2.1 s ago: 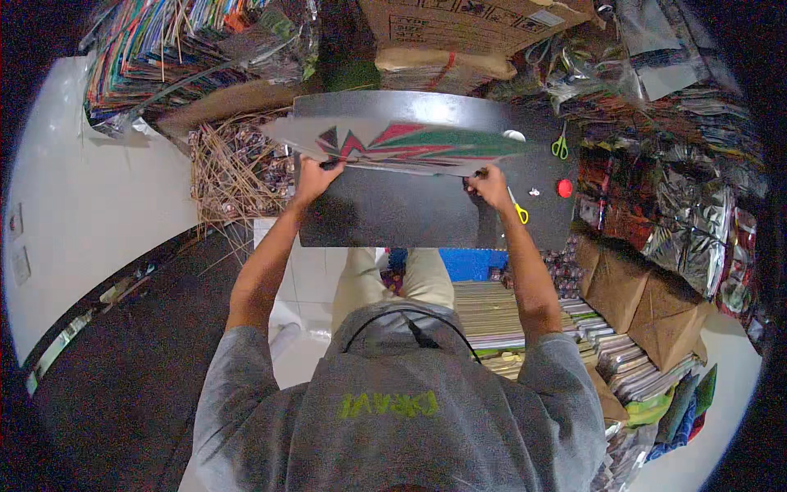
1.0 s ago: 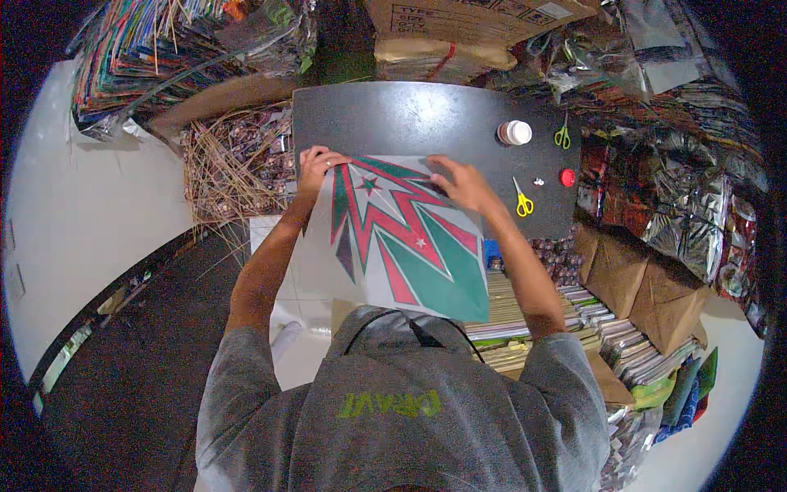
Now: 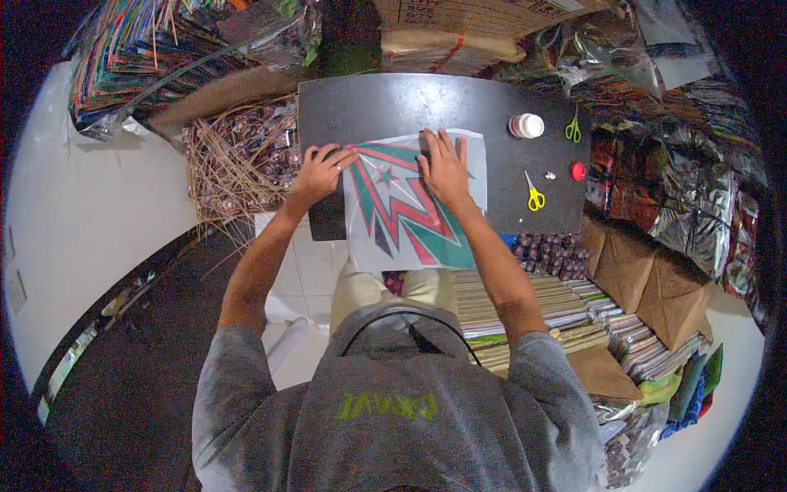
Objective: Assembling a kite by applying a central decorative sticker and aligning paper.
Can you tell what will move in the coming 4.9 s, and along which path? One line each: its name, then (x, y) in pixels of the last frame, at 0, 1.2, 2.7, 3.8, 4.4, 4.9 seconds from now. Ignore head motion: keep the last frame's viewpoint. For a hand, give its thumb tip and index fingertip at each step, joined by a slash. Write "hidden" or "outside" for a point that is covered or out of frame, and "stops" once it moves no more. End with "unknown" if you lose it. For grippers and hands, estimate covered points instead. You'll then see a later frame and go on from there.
white kite with red and green star pattern: (412, 203) (413, 204) (413, 203) (410, 197) (402, 162) (490, 138)
left hand: (338, 168)/(357, 156) (388, 138)/(346, 132) (356, 138)/(321, 133) (344, 251)/(335, 248) (324, 193)/(325, 184) (397, 239)/(408, 230)
right hand: (421, 158)/(428, 131) (411, 161)/(416, 135) (420, 134)/(455, 110) (479, 183)/(482, 185) (464, 155)/(458, 152) (587, 173)/(558, 132)

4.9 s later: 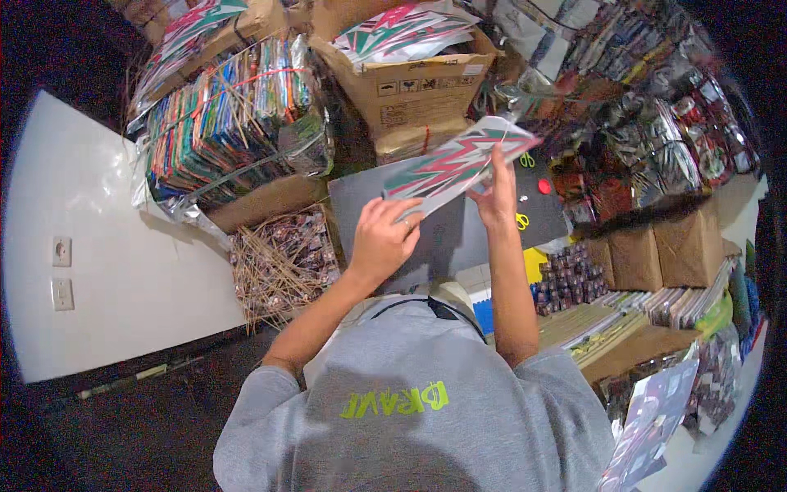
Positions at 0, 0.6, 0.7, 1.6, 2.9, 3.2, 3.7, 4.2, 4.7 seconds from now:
white kite with red and green star pattern: (455, 169) (394, 193) stops
left hand: (415, 228)/(419, 217) (403, 258)/(403, 246) (406, 260)/(405, 248) (401, 279)/(398, 275) (383, 281)/(398, 264) stops
right hand: (501, 146)/(489, 144) (485, 208)/(483, 213) (484, 207)/(486, 209) (478, 184)/(481, 174) (416, 280)/(408, 264) (415, 281)/(404, 262) stops

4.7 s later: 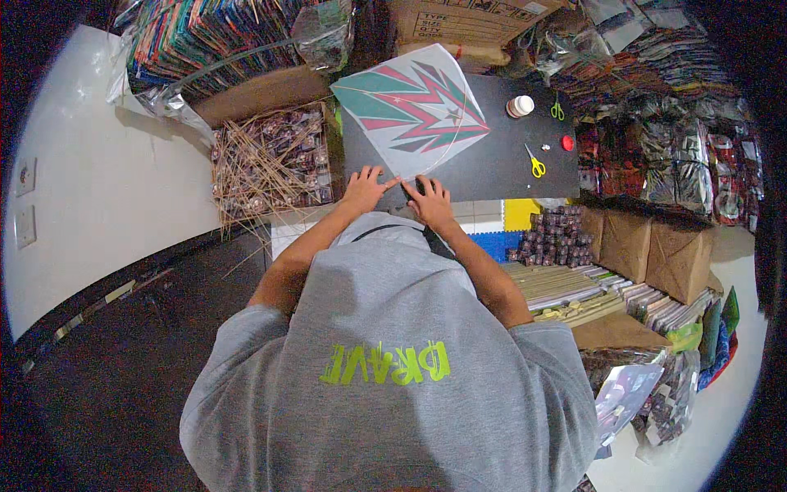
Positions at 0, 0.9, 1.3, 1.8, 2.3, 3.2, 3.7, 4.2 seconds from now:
left hand: (381, 194)/(401, 179) (379, 191)/(401, 181) (380, 191)/(400, 180) (377, 195)/(400, 180) (384, 204)/(404, 181) (388, 207)/(407, 182) stops
right hand: (411, 204)/(403, 183) (416, 198)/(412, 178) (419, 197)/(415, 179) (424, 193)/(422, 175) (466, 171)/(475, 152) (505, 113)/(514, 104) (506, 109)/(514, 101) (444, 188)/(437, 170)

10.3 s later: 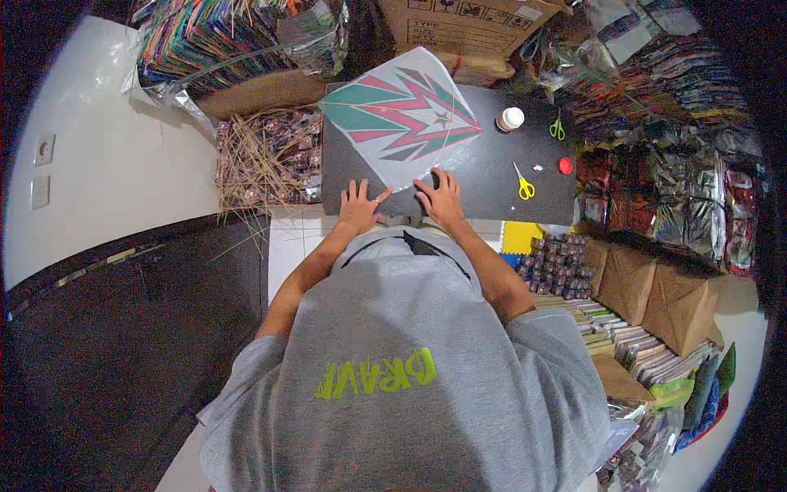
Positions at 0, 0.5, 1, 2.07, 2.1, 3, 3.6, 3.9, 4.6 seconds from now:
right hand: (419, 196)/(418, 183) (412, 203)/(410, 187) (414, 200)/(413, 187) (410, 199)/(410, 187) (410, 199)/(410, 187) (403, 205)/(402, 191) (402, 205)/(401, 192) stops

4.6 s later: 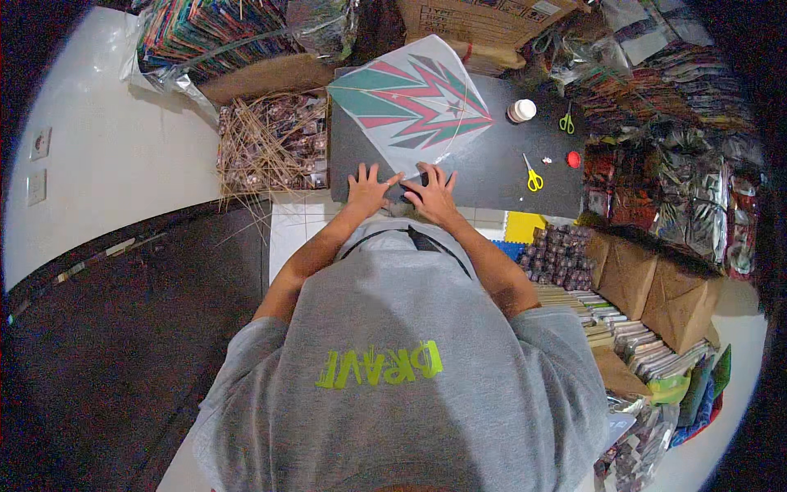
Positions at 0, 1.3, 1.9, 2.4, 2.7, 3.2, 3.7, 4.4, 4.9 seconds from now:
left hand: (386, 204)/(404, 175) (394, 184)/(392, 156) unknown
right hand: (405, 197)/(405, 183) (513, 120)/(522, 107) (510, 113)/(521, 115) (517, 110)/(524, 112) (476, 153)/(479, 141) (452, 174)/(449, 156) (458, 169)/(458, 151) (464, 162)/(464, 146) (466, 158)/(467, 145)

